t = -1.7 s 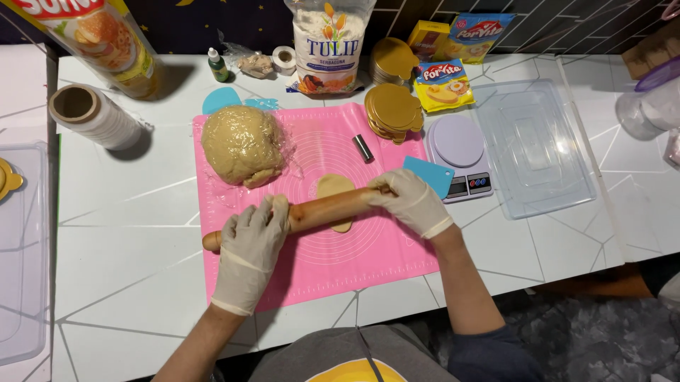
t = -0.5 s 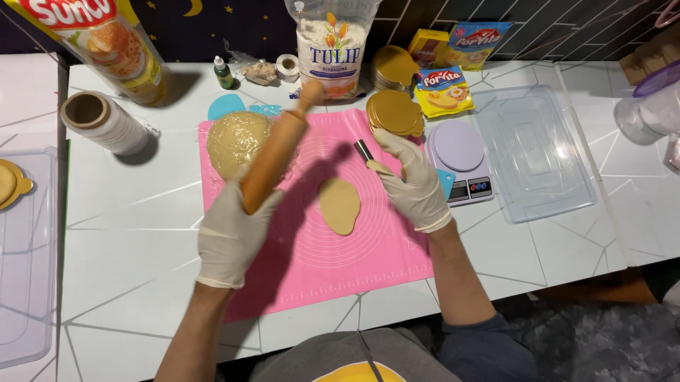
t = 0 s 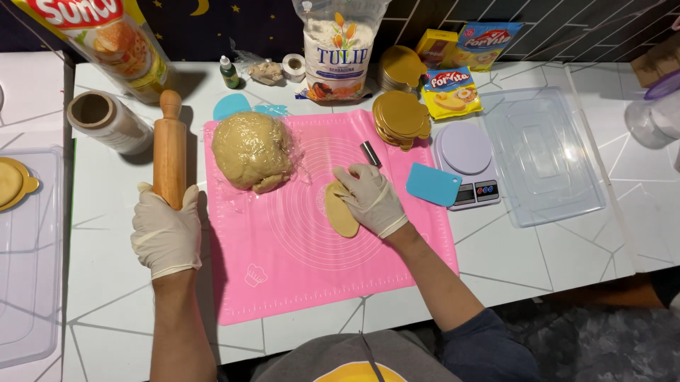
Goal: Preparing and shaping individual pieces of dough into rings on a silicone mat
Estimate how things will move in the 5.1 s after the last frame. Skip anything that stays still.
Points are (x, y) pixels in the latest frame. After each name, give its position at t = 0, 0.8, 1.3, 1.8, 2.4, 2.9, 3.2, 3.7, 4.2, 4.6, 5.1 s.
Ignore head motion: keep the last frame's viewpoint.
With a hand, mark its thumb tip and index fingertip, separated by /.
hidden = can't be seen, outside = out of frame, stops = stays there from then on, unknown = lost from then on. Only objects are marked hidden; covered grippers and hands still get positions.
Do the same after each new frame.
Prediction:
small piece of dough: (341, 209) (346, 214) (348, 190) (344, 204) (342, 200) (318, 176) (342, 163) (347, 188) (321, 190) (324, 188) (334, 172)
left hand: (197, 190)/(150, 193) (275, 171)/(294, 165) (340, 204)/(340, 203) (329, 202)/(331, 206) (334, 196)/(337, 197) (311, 175)/(315, 172) (310, 170)/(302, 171) (341, 213)/(339, 207) (319, 185)/(318, 185) (319, 190)/(320, 189) (324, 187)/(306, 167)
right hand: (337, 193)/(335, 172) (337, 193)/(339, 191) (341, 154)/(341, 156) (335, 171)/(335, 169) (329, 173)/(331, 166) (321, 189)/(321, 156) (345, 164)/(353, 143) (354, 160)/(355, 145) (324, 204)/(316, 183) (322, 218)/(319, 195) (330, 175)/(329, 167)

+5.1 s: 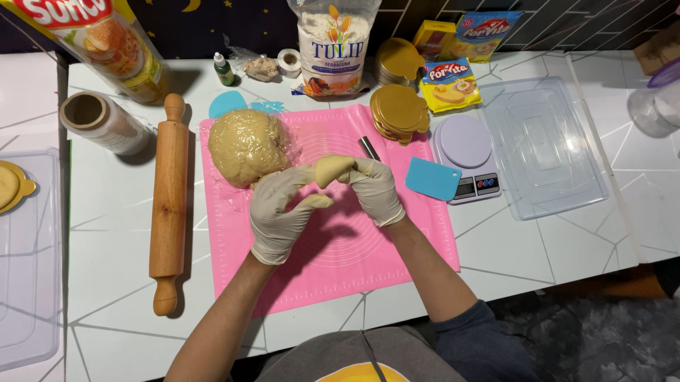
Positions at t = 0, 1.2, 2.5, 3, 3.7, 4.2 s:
small piece of dough: (331, 170) (319, 182) (288, 180) (315, 179) (312, 182) (321, 177)
left hand: (322, 185)/(303, 166) (320, 189)/(311, 174) (308, 179)/(295, 171) (337, 189)/(322, 169) (334, 191)/(323, 171) (330, 189)/(324, 172)
right hand: (328, 172)/(327, 164) (320, 186)/(320, 181) (305, 189)/(311, 172) (321, 180)/(322, 160) (321, 186)/(323, 159) (320, 186)/(327, 165)

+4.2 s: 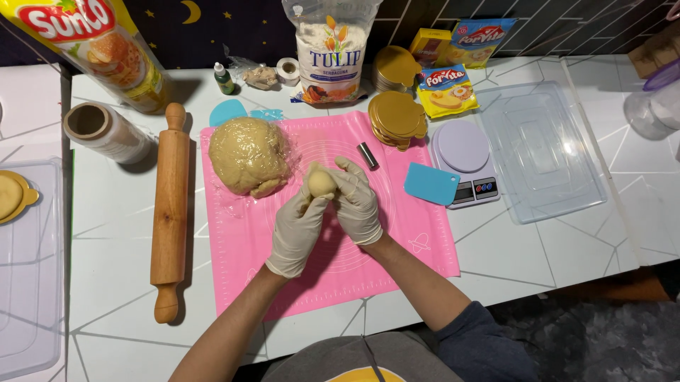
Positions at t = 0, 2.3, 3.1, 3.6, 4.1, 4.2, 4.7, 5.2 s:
small piece of dough: (321, 184) (331, 179) (307, 181) (309, 182) (303, 184) (342, 178) (339, 175) (330, 178)
left hand: (330, 195)/(324, 179) (317, 166)/(302, 118) (271, 170)/(274, 125) (282, 164)/(271, 109) (259, 157)/(267, 115) (294, 151)/(277, 109) (327, 170)/(311, 114) (323, 191)/(328, 129)
right hand: (320, 192)/(327, 172) (342, 195)/(304, 134) (336, 155)/(294, 148) (345, 160)/(293, 139) (338, 203)/(322, 183) (345, 175)/(349, 149) (323, 170)/(317, 137) (333, 155)/(315, 129)

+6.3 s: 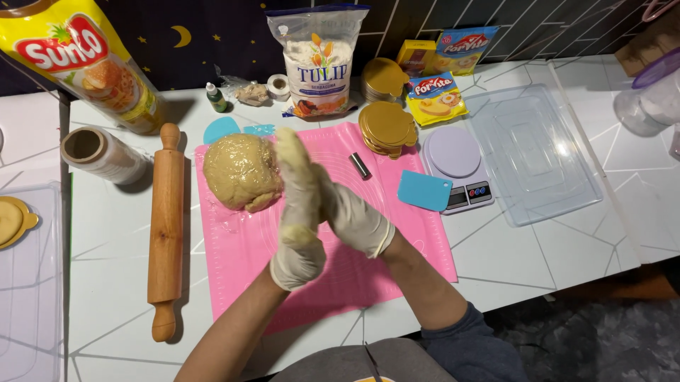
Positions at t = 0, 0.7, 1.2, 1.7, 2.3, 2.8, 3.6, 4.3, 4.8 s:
small piece of dough: (320, 204) (286, 198) (290, 180) (286, 176) (307, 176) (318, 169) (290, 165) (308, 185) (295, 176)
left hand: (308, 237)/(289, 138) (241, 174)/(265, 125) (250, 169)/(259, 119) (271, 163)/(279, 124) (239, 160)/(265, 123) (300, 160)/(300, 126) (270, 152)/(266, 122) (278, 174)/(280, 129) (273, 161)/(285, 119)
right hand: (313, 191)/(309, 158) (295, 210)/(275, 158) (300, 185)/(293, 154) (317, 192)/(307, 154) (330, 173)/(309, 146) (304, 194)/(287, 154) (303, 190)/(285, 157) (313, 184)/(305, 166) (278, 168)/(277, 146)

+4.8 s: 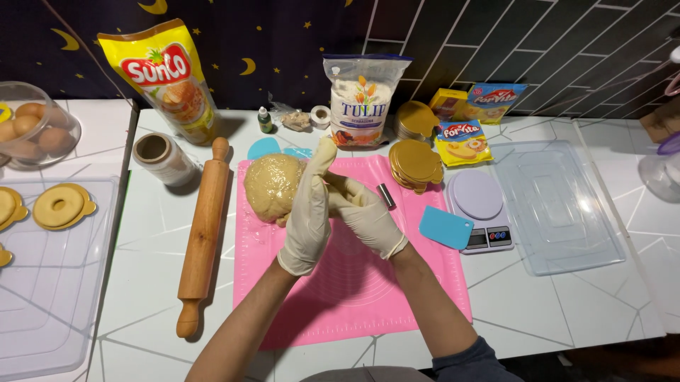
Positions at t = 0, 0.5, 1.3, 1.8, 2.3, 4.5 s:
small piece of dough: (333, 199) (322, 192) hidden hidden hidden (318, 214)
left hand: (318, 184)/(332, 148) (323, 179)/(314, 150) (328, 194)/(317, 151) (309, 189)/(305, 148) (313, 180)/(298, 149) (335, 184)/(321, 151)
right hand: (318, 191)/(318, 171) (329, 197)/(327, 167) (317, 205)/(311, 173) (350, 182)/(318, 161) (323, 212)/(313, 180) (323, 222)/(316, 185)

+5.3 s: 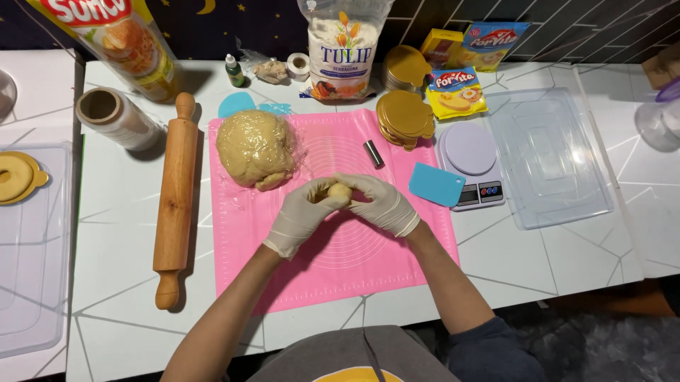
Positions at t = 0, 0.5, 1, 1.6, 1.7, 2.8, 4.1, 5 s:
left hand: (350, 201)/(343, 178) (335, 211)/(318, 182) (340, 216)/(320, 182) (348, 225)/(337, 189) (340, 216)/(330, 185) (334, 216)/(316, 183) (332, 205)/(327, 182) (208, 125)/(205, 119)
right hand: (335, 206)/(335, 177) (338, 212)/(341, 178) (332, 209)/(338, 191) (345, 206)/(337, 190) (343, 210)/(334, 189) (339, 221)/(335, 191) (344, 201)/(341, 175) (344, 120)/(348, 110)

